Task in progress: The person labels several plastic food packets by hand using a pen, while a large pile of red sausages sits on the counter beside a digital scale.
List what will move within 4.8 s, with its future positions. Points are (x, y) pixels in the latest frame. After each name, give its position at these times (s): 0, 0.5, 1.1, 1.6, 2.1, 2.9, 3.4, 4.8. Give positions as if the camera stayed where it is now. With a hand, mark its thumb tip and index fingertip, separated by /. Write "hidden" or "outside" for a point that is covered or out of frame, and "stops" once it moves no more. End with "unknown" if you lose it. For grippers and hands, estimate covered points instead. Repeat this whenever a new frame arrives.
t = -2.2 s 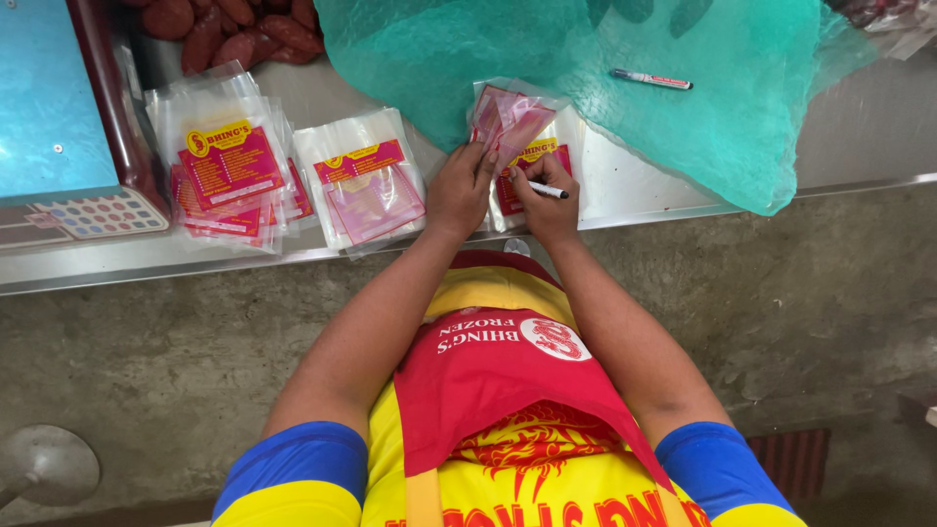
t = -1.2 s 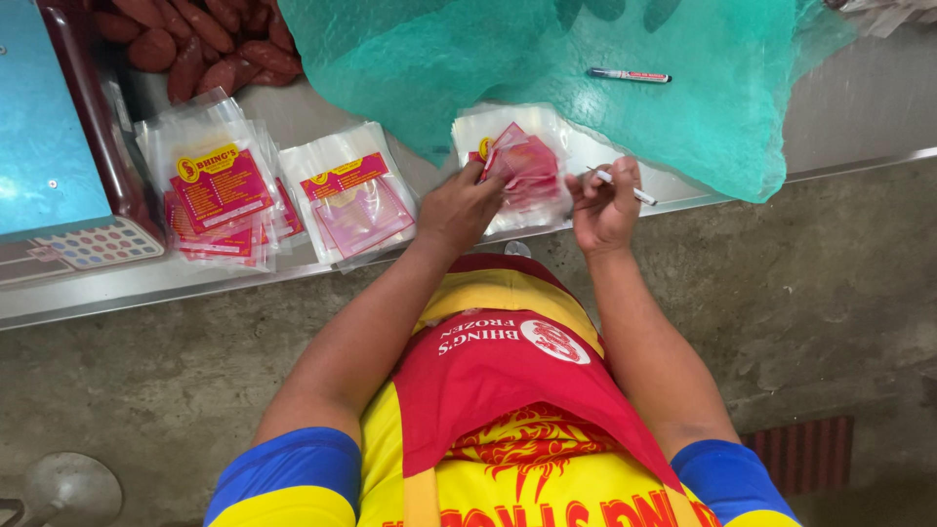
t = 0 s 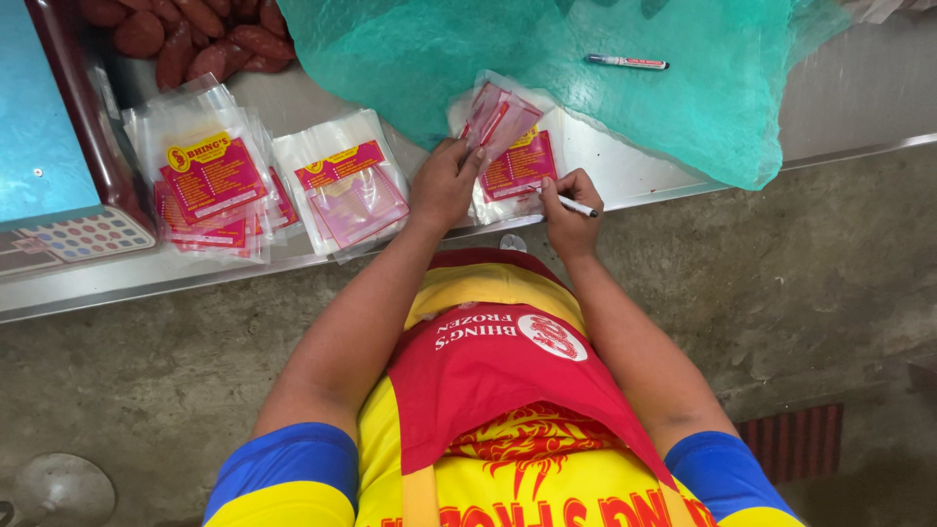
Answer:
white marker pen: (572, 205) (573, 199) (586, 196) (578, 188) (571, 189) (575, 188) (523, 182) (610, 170)
bunch of red-labelled plastic packets: (498, 120) (497, 117) (496, 119) (491, 119) (484, 114) (476, 116) (458, 122) (485, 149)
left hand: (480, 150)/(474, 151) (480, 151)/(471, 158) (474, 146)/(472, 151) (470, 144)/(474, 157) (455, 134)/(464, 144) (444, 134)/(453, 130) (432, 139)/(438, 135) (467, 195)/(466, 179)
right hand: (546, 179)/(556, 196) (545, 173)/(554, 190) (553, 171)/(564, 187) (549, 167)/(558, 182) (543, 166)/(553, 181) (545, 169)/(555, 182) (492, 166)/(508, 177) (617, 151)/(605, 160)

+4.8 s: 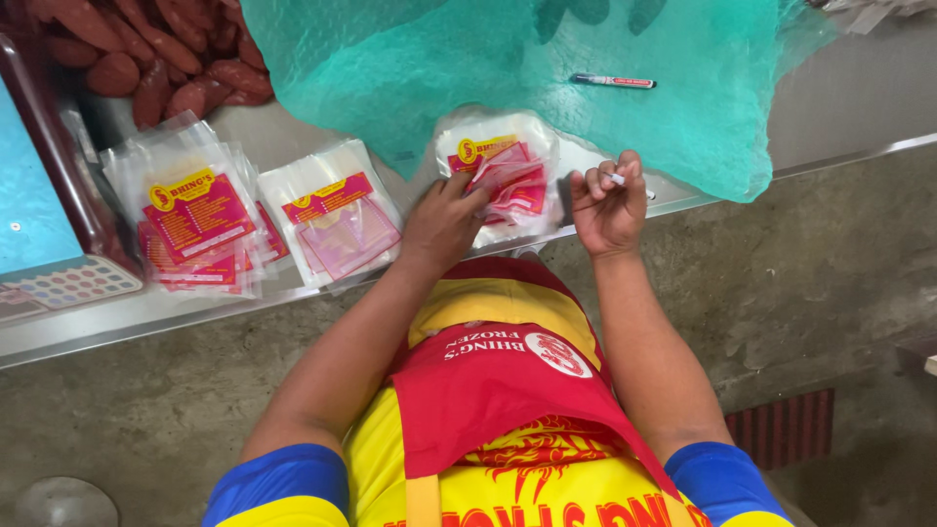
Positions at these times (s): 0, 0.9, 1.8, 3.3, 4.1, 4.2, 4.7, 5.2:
white marker pen: (627, 184) (589, 182) (596, 179) (599, 173) (569, 210) (553, 217) (531, 216) (576, 216)
bunch of red-labelled plastic packets: (501, 168) (236, 162) (196, 194) (209, 215) (196, 232) stops
left hand: (484, 215)/(483, 199) (222, 226)/(208, 214) (260, 238)/(186, 184) (285, 271)/(253, 249) (482, 234)/(480, 189) (486, 228)/(486, 186) (487, 237)/(478, 186) (489, 239)/(478, 188)
right hand: (633, 166)/(620, 174) (567, 162)/(577, 172) (571, 161)/(583, 169) (577, 157)/(588, 164) (546, 189)/(555, 200) (525, 195)/(535, 207) (506, 192)/(517, 207) (553, 191)/(560, 205)

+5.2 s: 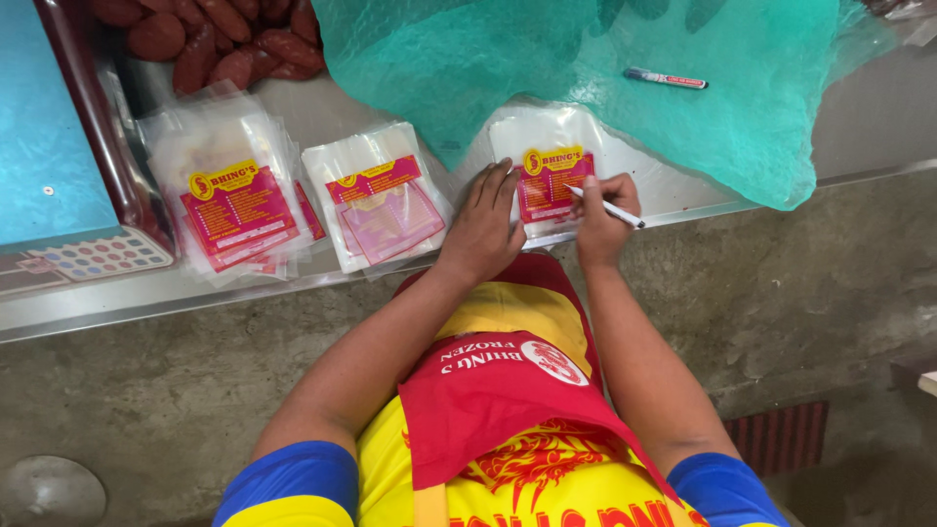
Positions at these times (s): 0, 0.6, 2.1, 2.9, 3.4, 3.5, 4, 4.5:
white marker pen: (609, 208) (602, 232) (634, 238) (604, 237) (603, 233) (603, 232) (608, 233) (595, 237)
left hand: (518, 223)/(513, 170) (524, 225)/(513, 170) (530, 203)/(523, 198) (516, 188)/(510, 180) stops
right hand: (588, 180)/(594, 196) (581, 204)/(589, 222) (624, 212)/(630, 227) (581, 209)/(588, 225) (581, 206)/(588, 222) (581, 206)/(588, 221) (586, 205)/(592, 221) (570, 210)/(579, 227)

